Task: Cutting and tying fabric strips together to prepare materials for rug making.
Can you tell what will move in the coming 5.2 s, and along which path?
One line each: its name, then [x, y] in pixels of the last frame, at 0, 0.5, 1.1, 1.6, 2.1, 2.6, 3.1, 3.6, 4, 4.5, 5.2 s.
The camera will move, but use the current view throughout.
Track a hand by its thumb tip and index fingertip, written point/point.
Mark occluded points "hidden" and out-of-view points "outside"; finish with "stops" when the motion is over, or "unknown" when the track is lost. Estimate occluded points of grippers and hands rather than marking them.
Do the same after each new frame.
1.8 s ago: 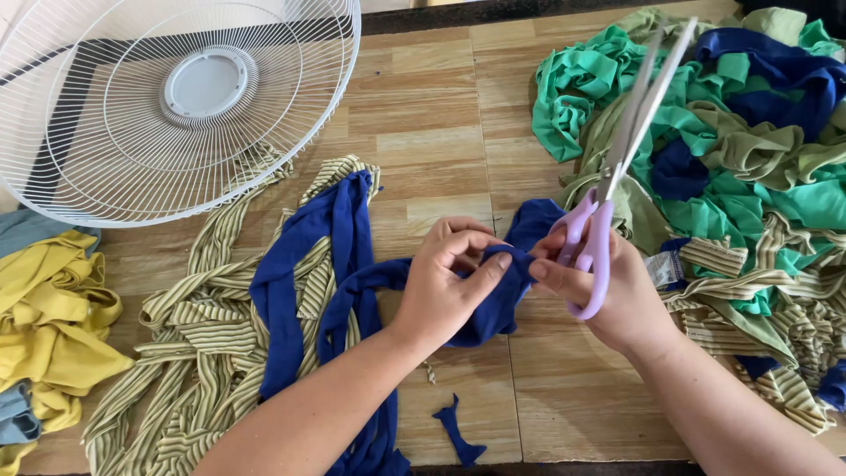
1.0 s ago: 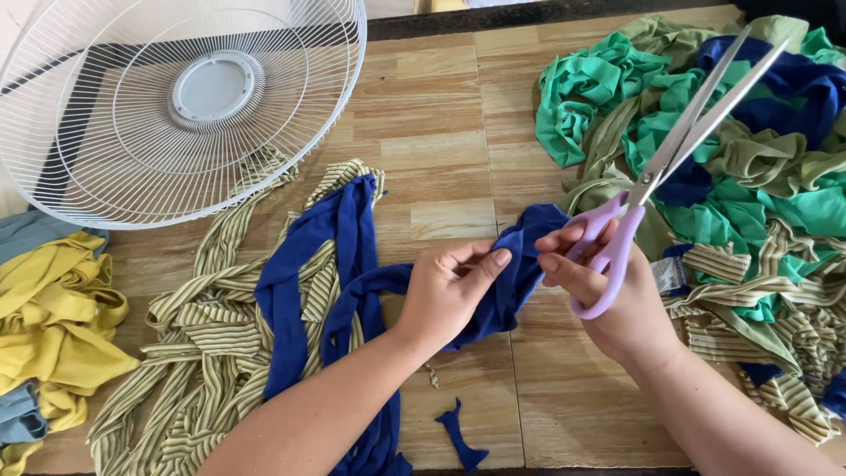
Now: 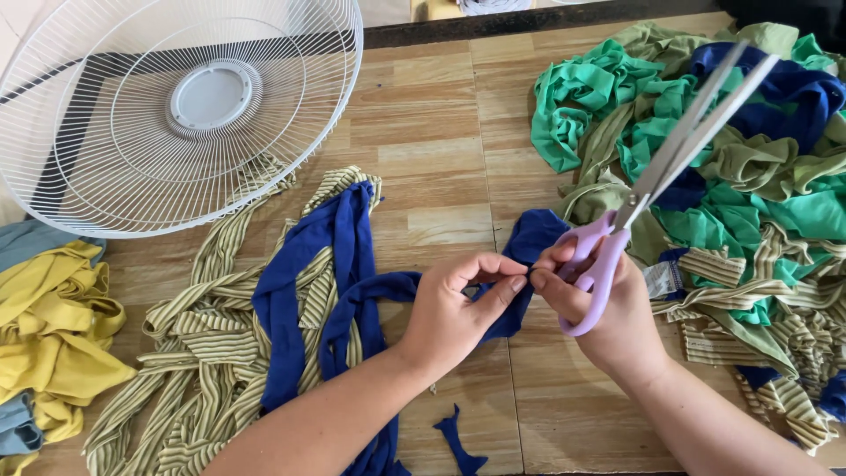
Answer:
purple-handled scissors: [628, 212] [577, 211] [507, 245] [511, 248] [597, 202] [590, 210] [571, 198] [663, 204] [621, 188] [615, 203] [590, 221]
navy blue fabric strip: [520, 271] [486, 290] [471, 298] [474, 299] [498, 294] [499, 297] [501, 291] [521, 281] [509, 282] stops
left hand: [525, 280]/[521, 269] [491, 242]/[486, 232] [456, 216]/[458, 209] [460, 221]/[462, 221] [509, 264]/[503, 249] [513, 281]/[498, 231] [497, 277]/[510, 286] [514, 308]/[513, 278] [508, 269]/[513, 255] [503, 264]/[499, 252] [499, 269]/[492, 264]
right hand: [535, 280]/[557, 260] [547, 286]/[550, 251] [520, 308]/[541, 267] [530, 295]/[547, 274] [528, 282]/[545, 251] [533, 284]/[551, 252] [524, 269]/[529, 260] [556, 273]/[582, 244] [544, 267]/[553, 245] [526, 273]/[554, 251] [521, 273]/[547, 261]

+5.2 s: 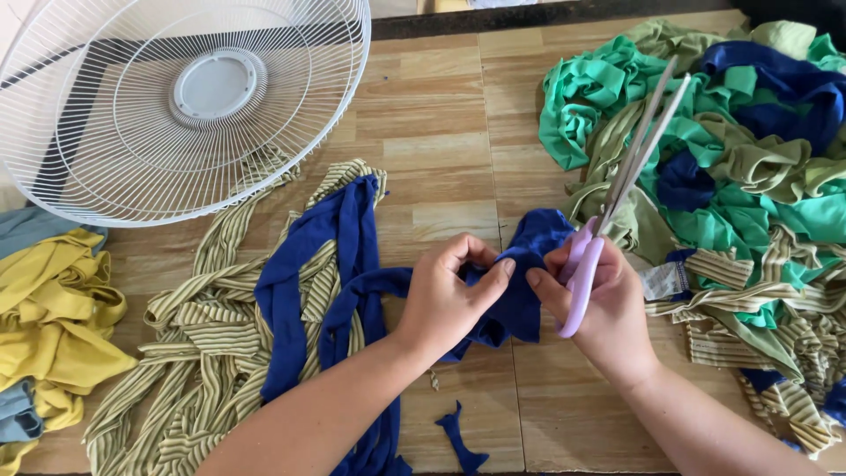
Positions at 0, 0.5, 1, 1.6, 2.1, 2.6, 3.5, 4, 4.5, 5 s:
purple-handled scissors: [601, 222] [609, 220] [622, 208] [638, 206] [624, 218] [646, 208] [513, 242] [586, 175] [602, 196] [610, 193]
navy blue fabric strip: [516, 288] [516, 290] [520, 284] [524, 285] [522, 290] [513, 290] [481, 300] [492, 287] [502, 285] [515, 282]
left hand: [508, 268]/[502, 263] [525, 280]/[515, 263] [514, 273]/[516, 263] [526, 275]/[526, 262] [527, 272]/[526, 260] [522, 272]/[520, 259] [473, 231]/[472, 230] [478, 233]/[476, 222] [499, 256]/[497, 249] [497, 270]/[497, 202]
right hand: [530, 273]/[557, 261] [534, 287]/[551, 264] [533, 272]/[558, 253] [544, 273]/[567, 253] [536, 283]/[560, 261] [544, 270]/[561, 256] [545, 301]/[556, 262] [583, 221]/[614, 188] [616, 217]/[619, 193] [565, 254]/[572, 231]

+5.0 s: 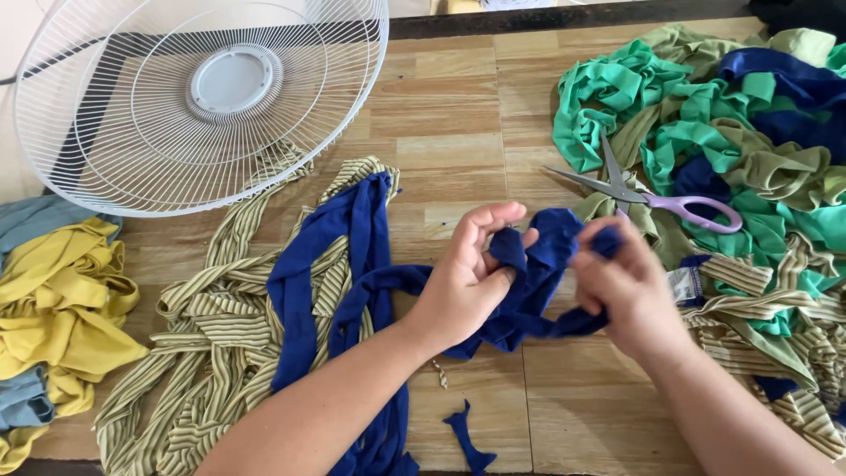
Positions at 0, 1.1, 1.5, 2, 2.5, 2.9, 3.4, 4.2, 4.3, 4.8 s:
navy blue fabric strip: [529, 284] [528, 294] [524, 288] [522, 289] [523, 292] [526, 293] [540, 284] [540, 285] [538, 284] [546, 273]
left hand: [511, 271]/[514, 203] [532, 262]/[533, 246] [509, 247]/[504, 242] [519, 256]/[510, 236] [527, 266]/[517, 244] [529, 266]/[518, 248] [531, 281]/[536, 284] [538, 288]/[539, 262] [534, 288]/[533, 270] [530, 297]/[535, 292]
right hand: [581, 258]/[587, 235] [551, 266]/[540, 280] [586, 251]/[557, 244] [539, 283]/[539, 270] [535, 278]/[537, 261] [539, 287]/[543, 273] [550, 273]/[551, 274] [542, 280]/[560, 278] [541, 281]/[557, 280] [573, 261]/[567, 256]

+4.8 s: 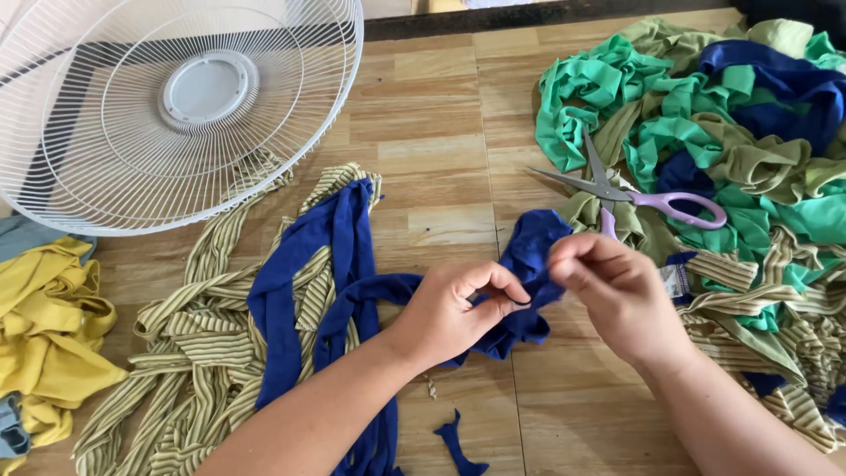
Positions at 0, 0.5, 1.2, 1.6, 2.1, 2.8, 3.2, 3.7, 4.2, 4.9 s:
navy blue fabric strip: [531, 278] [499, 289] [483, 290] [472, 302] [466, 257] [524, 290] [507, 251] [524, 291] [512, 302] [517, 301]
left hand: [516, 303]/[520, 298] [505, 263]/[515, 248] [496, 248]/[501, 219] [453, 219]/[462, 207] [371, 183]/[371, 159] [500, 270]/[512, 265] [440, 218]/[462, 205] [512, 273]/[496, 259] [497, 250]/[489, 248] [506, 268]/[500, 262]
right hand: [559, 263]/[552, 259] [521, 325]/[518, 264] [480, 328]/[478, 304] [517, 292]/[507, 302] [546, 271]/[537, 264] [540, 294]/[512, 240] [636, 209]/[629, 218] [517, 294]/[528, 256] [559, 292]/[550, 219] [541, 277]/[549, 259]

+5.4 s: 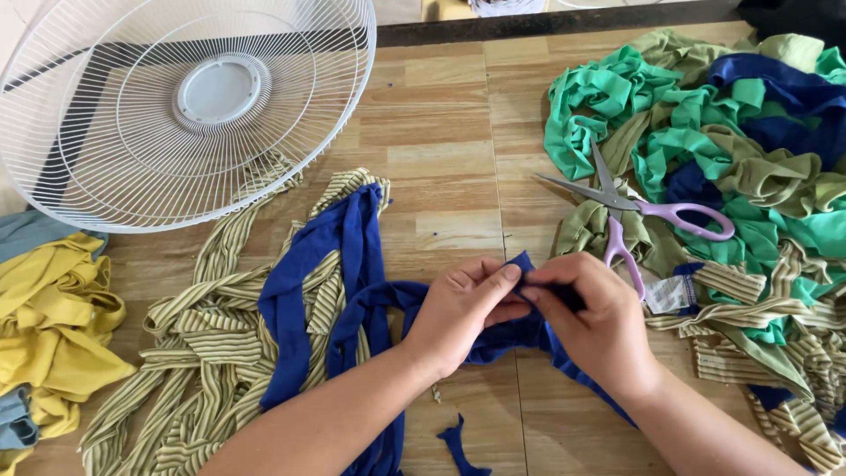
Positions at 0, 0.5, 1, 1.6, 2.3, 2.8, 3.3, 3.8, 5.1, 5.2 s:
navy blue fabric strip: [526, 307] [529, 306] [531, 307] [533, 310] [535, 311] [522, 314] [525, 315] [488, 308] [570, 232] [557, 201]
left hand: [511, 272]/[520, 280] [519, 273]/[528, 270] [510, 264]/[520, 260] [521, 288]/[529, 274] [533, 295]/[535, 269] [520, 280]/[523, 264] [528, 289]/[521, 267] [365, 189]/[373, 187] [487, 266]/[496, 278] [455, 212]/[470, 226]
right hand: [533, 294]/[537, 281] [539, 284]/[548, 275] [544, 277]/[554, 269] [536, 287]/[544, 282] [537, 287]/[550, 285] [523, 296]/[528, 289] [537, 278]/[531, 291] [533, 331]/[544, 346] [712, 196]/[694, 206] [756, 189]/[739, 199]

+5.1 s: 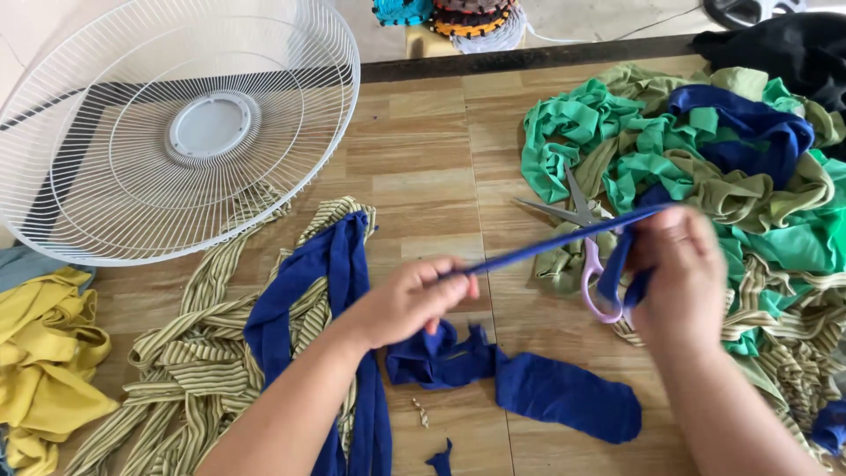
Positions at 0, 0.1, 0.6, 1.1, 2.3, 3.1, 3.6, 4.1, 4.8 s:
navy blue fabric strip: [542, 249] [528, 220] [509, 303] [520, 283] [512, 316] [514, 322] [511, 315] [488, 328] [500, 317]
left hand: [464, 284]/[475, 296] [432, 234]/[447, 247] [491, 308]/[489, 312] [464, 262]/[469, 248] [491, 296]/[492, 298] [498, 306]/[497, 299] [488, 294]/[490, 289] [446, 228]/[434, 222] [448, 256]/[486, 247]
right hand: [669, 211]/[654, 221] [708, 203]/[694, 213] [530, 291]/[524, 316] [591, 280]/[566, 234] [522, 291]/[522, 287] [526, 298]/[509, 294] [523, 319]/[515, 285] [507, 384]/[539, 404] [506, 380]/[486, 349]

